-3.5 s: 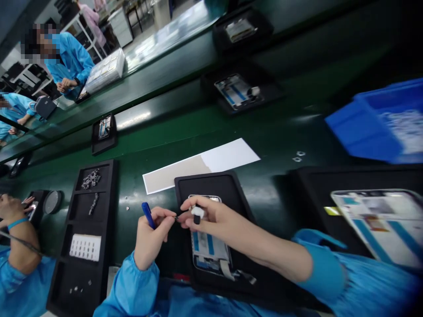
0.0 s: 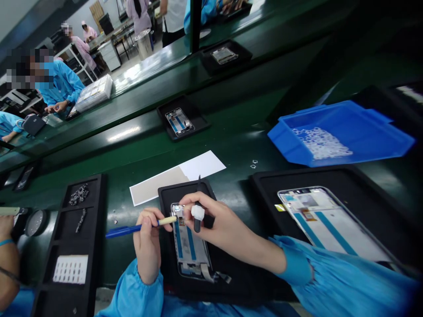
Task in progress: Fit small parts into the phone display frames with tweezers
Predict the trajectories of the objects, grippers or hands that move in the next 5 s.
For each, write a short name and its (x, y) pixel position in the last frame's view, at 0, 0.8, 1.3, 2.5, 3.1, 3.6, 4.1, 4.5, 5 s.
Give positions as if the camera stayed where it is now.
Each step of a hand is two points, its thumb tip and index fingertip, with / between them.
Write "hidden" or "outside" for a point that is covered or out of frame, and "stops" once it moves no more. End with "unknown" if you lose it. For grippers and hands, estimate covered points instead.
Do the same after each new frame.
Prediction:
blue pen-shaped tool with cream tip: (141, 227) (170, 208) (178, 205) (183, 204) (178, 211) (183, 208) (180, 218) (192, 224) (192, 243)
black tweezers with white wrap: (198, 210) (227, 189) (204, 193) (204, 194) (205, 194) (200, 195) (206, 191) (227, 184) (213, 197)
tiny dark part: (178, 218) (191, 206) (194, 202) (194, 202) (193, 202) hidden hidden hidden hidden
left hand: (146, 214)/(155, 227) (178, 208)/(181, 205) (186, 206)/(190, 201) (190, 205)/(193, 200) (186, 209)/(189, 205) (188, 208)/(192, 204) (172, 212)/(181, 209) (177, 218)/(187, 206) (175, 229)/(186, 216)
right hand: (188, 222)/(180, 209) (226, 188)/(212, 184) (205, 201)/(194, 197) (206, 201)/(195, 197) (207, 201)/(196, 197) (203, 202)/(193, 199) (204, 193)/(194, 193) (213, 177)/(202, 185) (195, 198)/(200, 204)

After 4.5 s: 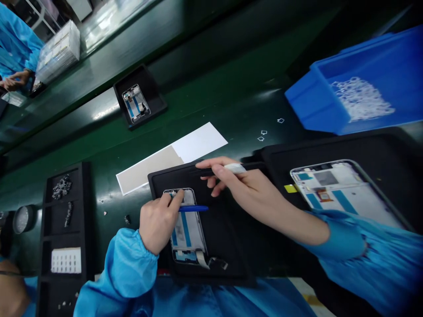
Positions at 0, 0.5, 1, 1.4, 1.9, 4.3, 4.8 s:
blue pen-shaped tool with cream tip: (185, 209) (186, 231) (185, 241) (185, 240) (181, 241) (127, 165) (124, 161)
black tweezers with white wrap: (229, 169) (210, 183) (206, 183) (203, 189) (201, 193) hidden hidden
left hand: (169, 205)/(180, 190) (167, 217)/(179, 202) (165, 230)/(180, 213) (165, 230)/(180, 213) (166, 231)/(173, 214) (124, 161)/(130, 152) (122, 164)/(123, 152)
right hand: (212, 163)/(197, 169) (189, 187)/(195, 190) (187, 186)/(194, 191) (187, 189)/(194, 194) (188, 190)/(194, 193) unknown

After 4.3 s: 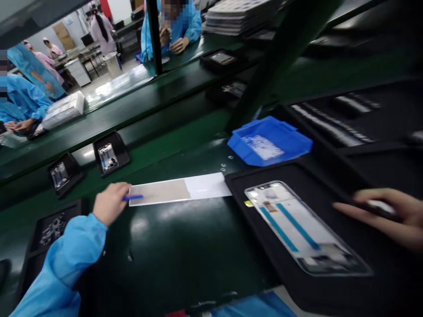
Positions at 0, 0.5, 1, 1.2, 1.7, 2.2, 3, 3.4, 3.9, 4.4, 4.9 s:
blue pen-shaped tool with cream tip: (128, 198) (125, 195) (129, 264) (131, 255) (144, 272) (146, 268) (127, 253) (141, 247) (146, 249) (140, 244) (124, 247)
black tweezers with white wrap: hidden hidden (219, 210) (189, 188) (154, 234) (154, 232) (171, 223) (173, 227) (174, 231) (176, 229) (178, 230)
long white and beige sheet: (180, 189) (180, 189) (180, 189) (170, 181) stops
tiny dark part: hidden hidden hidden hidden (141, 244) (142, 240) (154, 236) (158, 238) (160, 239) stops
left hand: (126, 194)/(131, 186) (125, 197)/(125, 186) (132, 261)/(124, 257) (129, 253)/(129, 251) (137, 249)/(140, 241) (139, 247)/(142, 240) (133, 241)/(136, 235) (157, 240)/(157, 239) (156, 240)/(158, 244) (159, 236)/(158, 241) (130, 232)/(146, 235)

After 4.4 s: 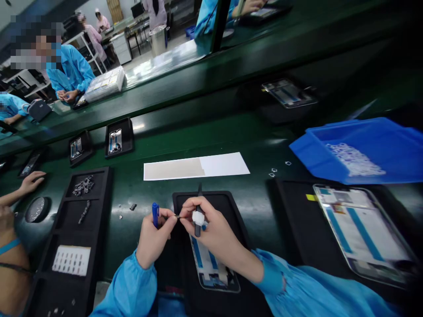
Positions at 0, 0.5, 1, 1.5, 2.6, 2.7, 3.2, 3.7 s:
blue pen-shaped tool with cream tip: (156, 217) (142, 214) (144, 229) (147, 223) (157, 216) (156, 216) (160, 218) (193, 208)
black tweezers with white wrap: (198, 214) (200, 215) (196, 221) (208, 216) (222, 210) (260, 206) (421, 147) (229, 203)
tiny dark part: (178, 217) (181, 218) (179, 221) (182, 214) (191, 218) (190, 219) (198, 214) (213, 204)
left hand: (178, 215)/(174, 220) (151, 202)/(163, 211) (141, 215)/(161, 230) (160, 217)/(152, 218) (167, 214)/(153, 211) (169, 212)/(153, 208) (176, 214)/(162, 210) (202, 208)/(203, 203)
right hand: (183, 217)/(183, 209) (181, 218)/(182, 207) (181, 221)/(177, 212) (187, 215)/(188, 205) (203, 215)/(206, 206) (237, 204)/(242, 196) (370, 145)/(387, 146) (233, 208)/(219, 204)

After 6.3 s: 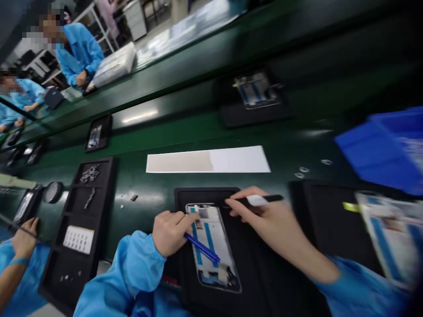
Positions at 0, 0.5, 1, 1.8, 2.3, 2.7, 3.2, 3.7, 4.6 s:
blue pen-shaped tool with cream tip: (197, 245) (195, 244) (195, 244) (182, 285) (119, 132) (206, 129) (189, 156) (167, 314) (128, 203)
black tweezers with white wrap: (254, 201) (238, 206) (239, 208) (276, 216) (334, 277) outside outside (253, 272) (175, 227)
black tray with phone display frame: (214, 247) (214, 247) (214, 247) (210, 241) (148, 127) (132, 121) stops
black tray with phone display frame: (254, 97) (254, 97) (254, 97) (254, 97) (254, 97) (245, 90) (290, 100) (192, 243) (190, 233)
left hand: (185, 218)/(197, 215) (185, 219)/(196, 218) (185, 219)/(196, 218) (180, 277)/(172, 235) (132, 137)/(128, 134) (200, 133)/(201, 121) (184, 157)/(191, 151) (174, 295)/(175, 283) (140, 204)/(142, 203)
right hand: (230, 200)/(233, 205) (220, 202)/(223, 208) (220, 203)/(223, 209) (256, 203)/(239, 203) unknown

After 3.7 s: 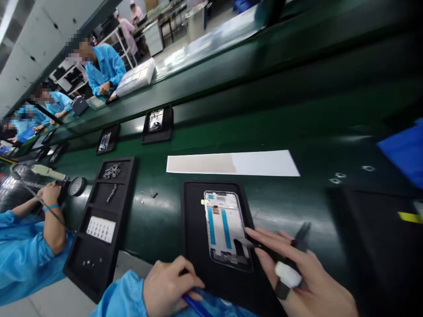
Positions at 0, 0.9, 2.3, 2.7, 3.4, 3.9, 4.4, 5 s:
blue pen-shaped tool with cream tip: (193, 304) (150, 199) (162, 209) (169, 213) (153, 197) (159, 240) (151, 206) (158, 207)
black tweezers with white wrap: (290, 269) (201, 219) (196, 211) (197, 211) (205, 205) (203, 210) (216, 214) (220, 215)
tiny dark part: hidden (165, 200) (178, 207) (180, 206) (186, 205) (185, 211) (192, 202) (193, 204)
left hand: (200, 286)/(200, 277) (162, 200)/(163, 199) (176, 208)/(179, 207) (176, 207)/(181, 205) (156, 197)/(155, 189) (168, 234)/(179, 231) (163, 202)/(163, 202) (171, 204)/(169, 205)
right hand: (251, 251)/(245, 234) (192, 210)/(183, 204) (183, 207)/(181, 199) (184, 206)/(183, 200) (190, 205)/(192, 197) (189, 211)/(187, 201) (198, 209)/(198, 199) (198, 208)/(201, 199)

